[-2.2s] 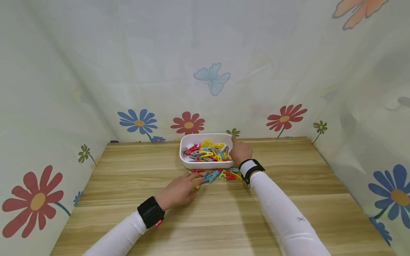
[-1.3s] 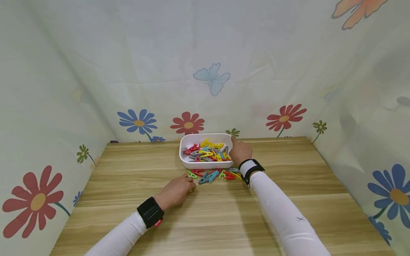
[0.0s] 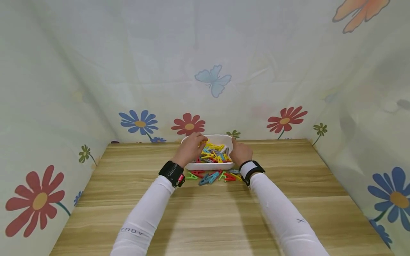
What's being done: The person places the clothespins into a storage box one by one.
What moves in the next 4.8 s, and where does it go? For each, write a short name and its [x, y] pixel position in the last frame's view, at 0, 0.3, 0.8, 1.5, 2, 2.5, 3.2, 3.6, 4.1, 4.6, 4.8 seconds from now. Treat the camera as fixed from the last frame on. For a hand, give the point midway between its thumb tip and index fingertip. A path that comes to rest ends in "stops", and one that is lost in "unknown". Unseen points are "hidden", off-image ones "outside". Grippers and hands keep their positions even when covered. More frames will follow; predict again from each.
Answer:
green clothespin: [192, 176] [192, 176] [192, 176] hidden hidden [195, 186] [204, 166] [210, 147] [207, 150] stops
left hand: [210, 143] [211, 143] [213, 144] [219, 172] [206, 183] [196, 185] [207, 167] [212, 147] [213, 147] unknown

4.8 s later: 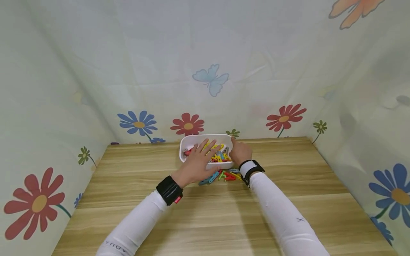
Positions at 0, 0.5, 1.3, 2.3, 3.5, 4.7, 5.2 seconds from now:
blue clothespin: [204, 181] [205, 182] [206, 183] [210, 171] hidden hidden hidden
left hand: [223, 155] [223, 180] [215, 188] [216, 172] [216, 151] [221, 184] [211, 186]

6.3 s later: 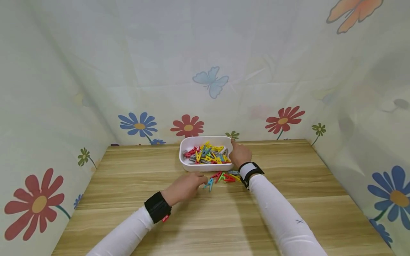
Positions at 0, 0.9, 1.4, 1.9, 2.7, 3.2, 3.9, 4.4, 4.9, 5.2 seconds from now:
red clothespin: [199, 167] [203, 149] hidden hidden hidden hidden hidden hidden hidden hidden
blue clothespin: [209, 183] [209, 183] [209, 183] [209, 183] [209, 183] [212, 184] [208, 200] [211, 172] [202, 150] [201, 150]
left hand: [206, 183] [210, 147] [212, 147] [212, 146] [223, 174] [219, 192] [213, 200] [216, 174] [209, 149] [208, 149]

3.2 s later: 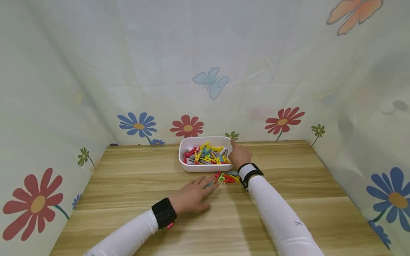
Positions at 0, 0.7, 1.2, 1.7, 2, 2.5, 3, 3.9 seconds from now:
blue clothespin: [211, 184] [208, 201] [210, 173] [201, 150] [201, 150] hidden hidden hidden
left hand: [218, 193] [212, 201] [216, 175] [209, 150] [207, 149] [211, 149] [226, 163] [224, 184]

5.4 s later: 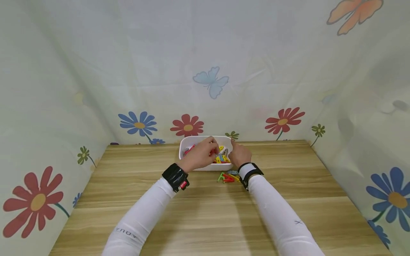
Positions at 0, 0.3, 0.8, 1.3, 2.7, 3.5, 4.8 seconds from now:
left hand: [219, 155] [216, 148] [217, 148] [219, 148] [185, 146] stops
right hand: [234, 146] [234, 146] [234, 146] [234, 146] [233, 145] [235, 153] [233, 182]

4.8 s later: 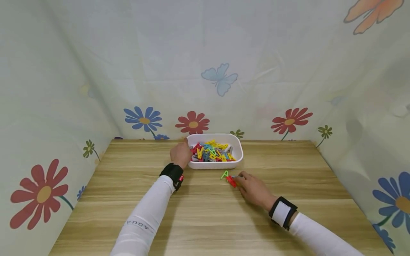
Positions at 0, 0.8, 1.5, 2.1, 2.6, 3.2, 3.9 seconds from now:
gray-blue clothespin: [237, 178] [230, 153] [221, 145] hidden hidden hidden hidden
right hand: [238, 181] [231, 160] [221, 145] [222, 141] [233, 153] [238, 185] [238, 177]

